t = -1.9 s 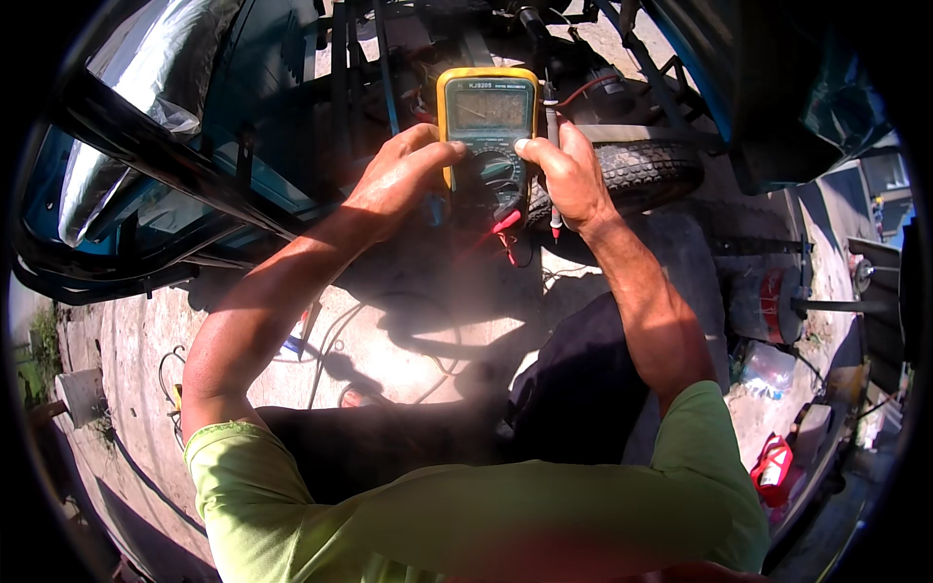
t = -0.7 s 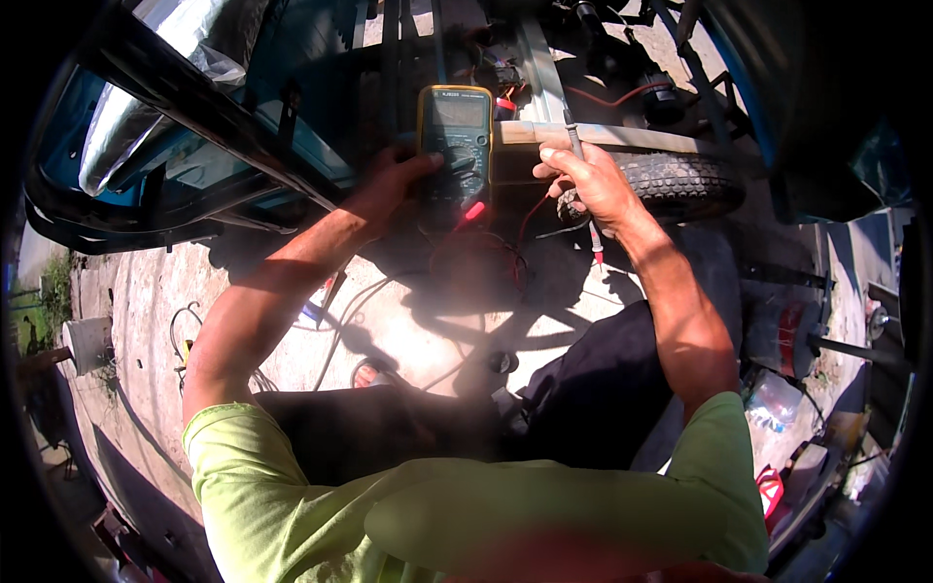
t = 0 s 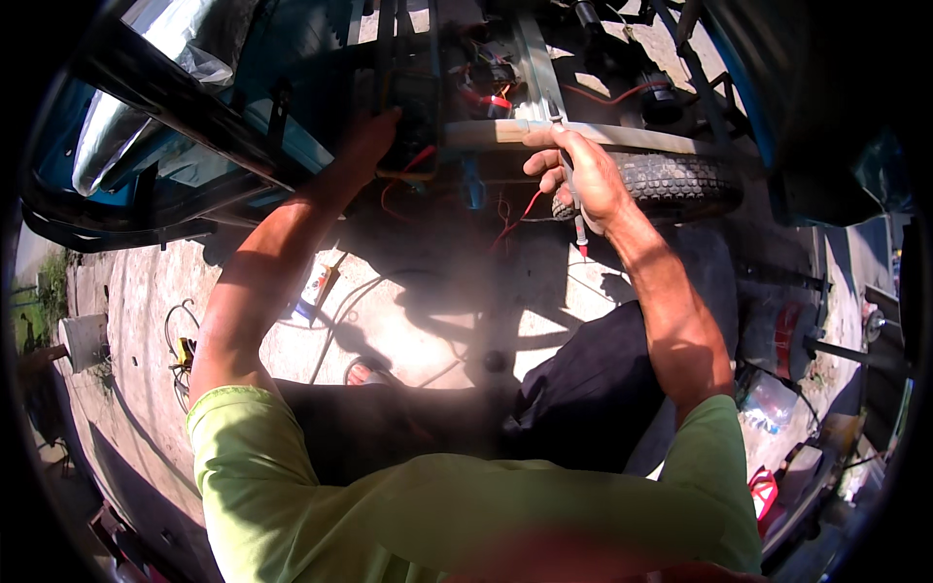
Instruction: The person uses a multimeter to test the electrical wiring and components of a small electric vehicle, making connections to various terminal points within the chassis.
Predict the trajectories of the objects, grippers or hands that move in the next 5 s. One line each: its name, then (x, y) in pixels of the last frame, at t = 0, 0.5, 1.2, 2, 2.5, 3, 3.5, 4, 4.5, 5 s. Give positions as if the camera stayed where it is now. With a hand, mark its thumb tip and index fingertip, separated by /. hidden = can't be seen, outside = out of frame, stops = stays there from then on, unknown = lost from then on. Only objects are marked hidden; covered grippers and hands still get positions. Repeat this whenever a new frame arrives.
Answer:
gray test probe with red lead: (579, 222) (532, 209) (616, 197) (537, 98) (531, 96) hidden hidden hidden (549, 98) (553, 102)
gray test probe with black lead: (564, 157) (509, 117) (602, 136) (501, 90) (481, 86) (550, 117) (535, 124) (528, 129) (502, 106) (491, 113)
bundle of colored wires with connectors: (488, 80) (488, 80) (488, 80) (488, 80) (488, 80) (478, 58) (470, 60) (489, 72) stops
left hand: (403, 108)/(398, 117) (395, 121)/(382, 117) (604, 163)/(597, 147) (518, 118)/(526, 128) (503, 111)/(505, 123) (551, 165)/(558, 159) (534, 167)/(542, 165) (520, 167)/(527, 162) (499, 133)/(500, 116) (493, 133)/(491, 119)
right hand: (557, 127)/(529, 143) (501, 115)/(480, 135) (608, 109)/(583, 118) (526, 37)/(510, 46) (519, 66)/(505, 57) (470, 98)/(473, 91) (454, 105)/(464, 97) (519, 73)/(519, 80) stops

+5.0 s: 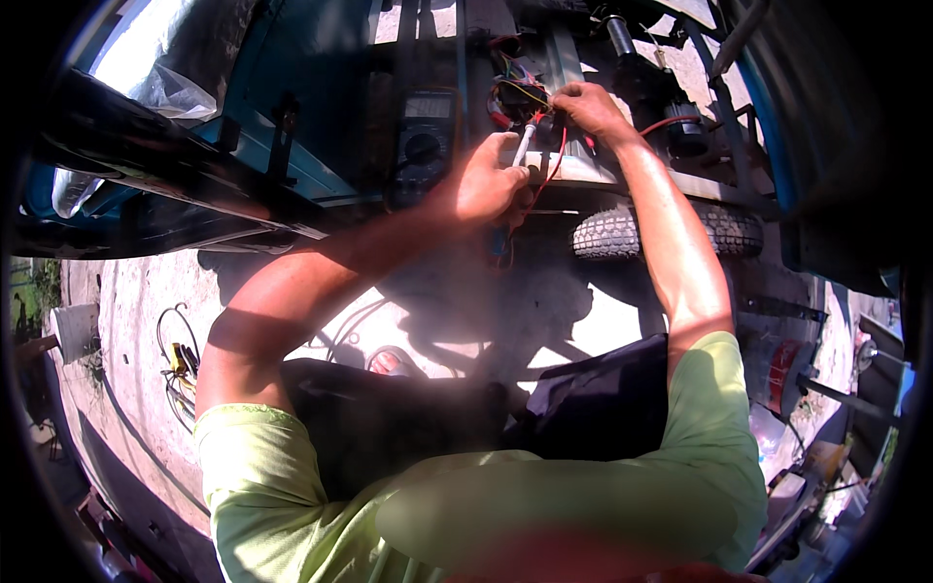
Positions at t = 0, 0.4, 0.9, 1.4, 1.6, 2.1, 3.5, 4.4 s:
gray test probe with red lead: (583, 131) (581, 138) (573, 149) (565, 155) (581, 138) hidden (550, 94) (522, 88)
gray test probe with black lead: (523, 146) (493, 117) (496, 125) (493, 112) (492, 107) (489, 93) hidden (480, 68)
bundle of colored wires with connectors: (519, 95) (518, 98) (518, 106) (517, 101) (523, 94) (502, 72) (514, 77) (502, 90)
left hand: (525, 171)/(522, 151) (512, 145)/(501, 127) (506, 141)/(500, 128) (502, 121)/(499, 113) (508, 114)/(514, 117) (512, 112)/(511, 108) (513, 119)/(504, 97) (469, 74)/(470, 70)
right hand: (552, 99)/(553, 104) (545, 114)/(549, 111) (544, 126)/(544, 119) (534, 130)/(538, 121) (551, 119)/(557, 111) (500, 80)/(510, 75) (530, 65)/(525, 57) (516, 73)/(506, 53)

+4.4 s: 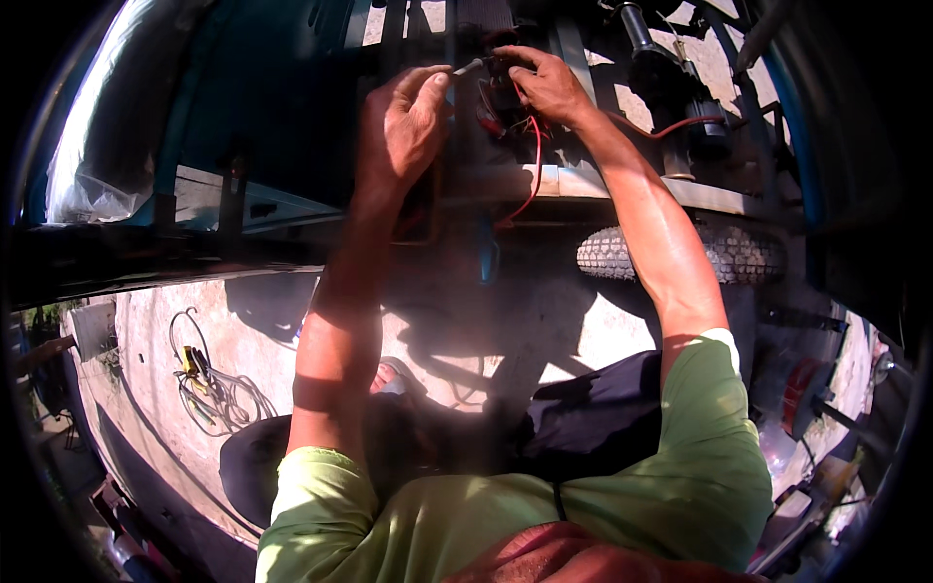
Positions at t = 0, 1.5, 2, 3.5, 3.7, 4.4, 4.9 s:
gray test probe with red lead: (520, 87) (535, 62) (506, 70) (506, 74) (508, 76) stops
gray test probe with black lead: (461, 71) (453, 82) (463, 79) hidden hidden hidden (485, 141)
left hand: (447, 81)/(450, 75) (444, 84)/(442, 71) (449, 83)/(448, 73) (473, 121)/(475, 108) (499, 126)/(496, 118) (499, 113)/(508, 122) (482, 95)/(494, 93)
right hand: (512, 71)/(502, 49) (511, 63)/(507, 63) (493, 93)/(496, 80) (497, 84)/(502, 79) (496, 86)/(503, 83) stops

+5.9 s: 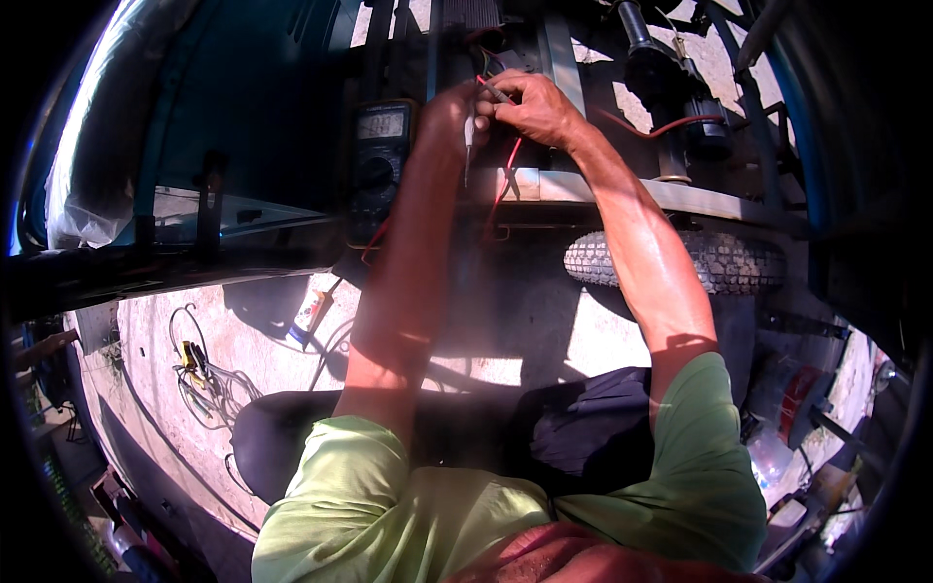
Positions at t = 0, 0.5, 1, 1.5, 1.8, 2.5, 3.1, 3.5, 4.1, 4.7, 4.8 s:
gray test probe with red lead: (499, 93) (538, 40) (513, 61) (499, 70) (494, 72) (494, 73) (504, 85) (500, 81) (535, 59) (521, 68) (519, 68)
gray test probe with black lead: (469, 131) (465, 134) (465, 132) (464, 132) (464, 133) (464, 133) (479, 132) (484, 130) (478, 137) (482, 143) (485, 148)
right hand: (486, 108)/(486, 99) (524, 36)/(522, 45) (511, 46)/(515, 46) (502, 52)/(504, 52) (499, 59)/(498, 52) (492, 68)/(493, 57) (489, 83)/(489, 75) (489, 80)/(493, 72) (506, 55)/(510, 67) (503, 74)/(507, 81) (501, 72)/(506, 78)

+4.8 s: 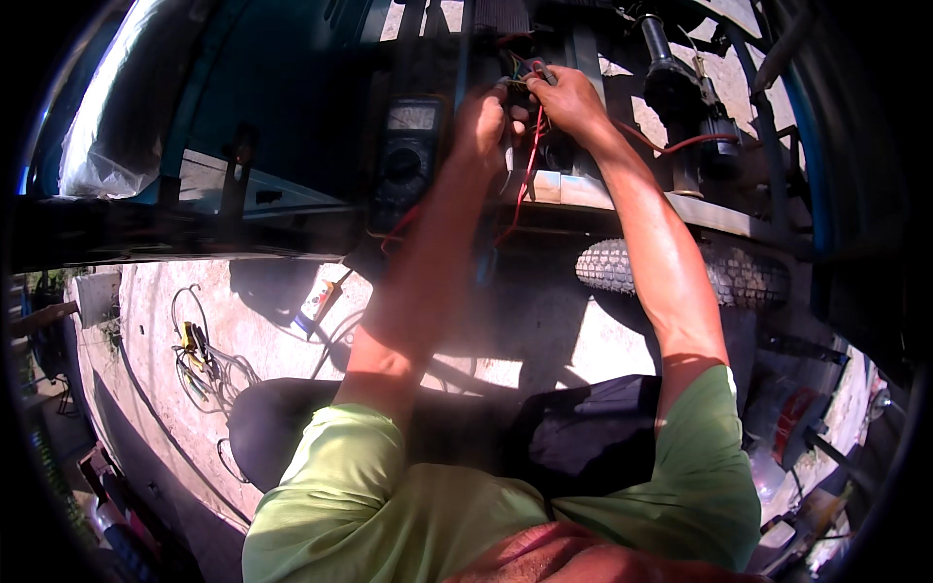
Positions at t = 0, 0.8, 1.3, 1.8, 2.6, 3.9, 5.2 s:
gray test probe with red lead: (547, 76) (531, 75) hidden hidden (528, 54) (509, 69) (510, 78)
bundle of colored wires with connectors: (520, 80) (510, 104) (510, 93) (542, 95) (524, 106) (512, 105) (515, 112)
left hand: (498, 84)/(516, 90) (451, 61)/(455, 49) (476, 65)/(469, 70) (532, 62)/(521, 57) (498, 48)/(493, 57) (496, 55)/(492, 55) (509, 66)/(483, 75)
right hand: (530, 78)/(533, 85) (530, 57)/(530, 66) (517, 52)/(519, 54) (543, 45)/(550, 46) (525, 60)/(523, 55) (505, 84)/(511, 64) (504, 83)/(513, 61)

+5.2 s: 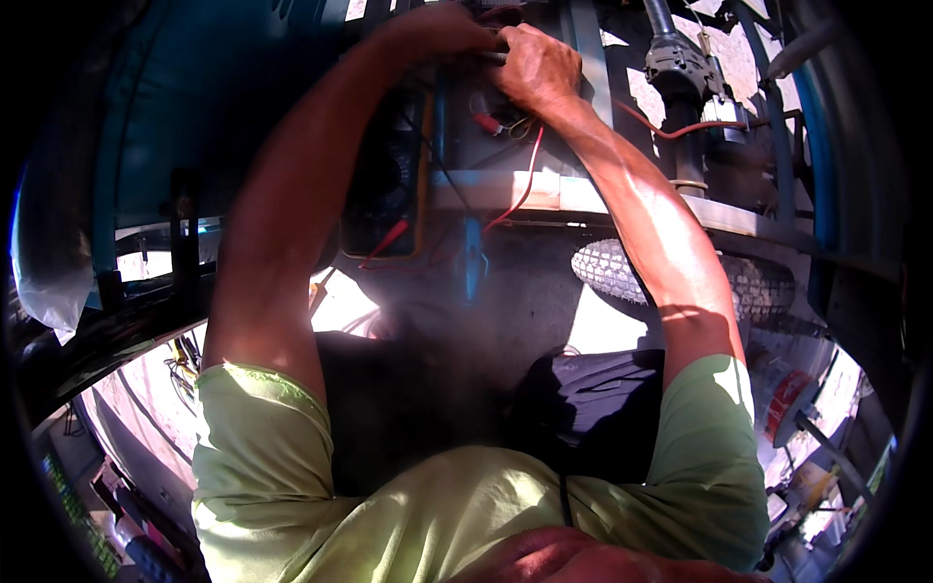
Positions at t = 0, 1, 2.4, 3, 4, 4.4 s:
gray test probe with red lead: (494, 55) hidden (496, 34) (501, 29) (542, 7) outside
gray test probe with black lead: hidden hidden hidden (457, 117) (473, 148) hidden
bundle of colored wires with connectors: (501, 95) (508, 79) (498, 75) (504, 82) (505, 75) (513, 55)
left hand: (494, 44)/(463, 53) outside/(489, 14) (480, 70)/(481, 65) (466, 51)/(460, 65) (488, 66)/(483, 61) (493, 68)/(492, 57)
right hand: (488, 62)/(498, 36) (499, 41)/(508, 38) (494, 50)/(483, 46) (505, 37)/(496, 38) (505, 17)/(517, 42) outside/(538, 21)

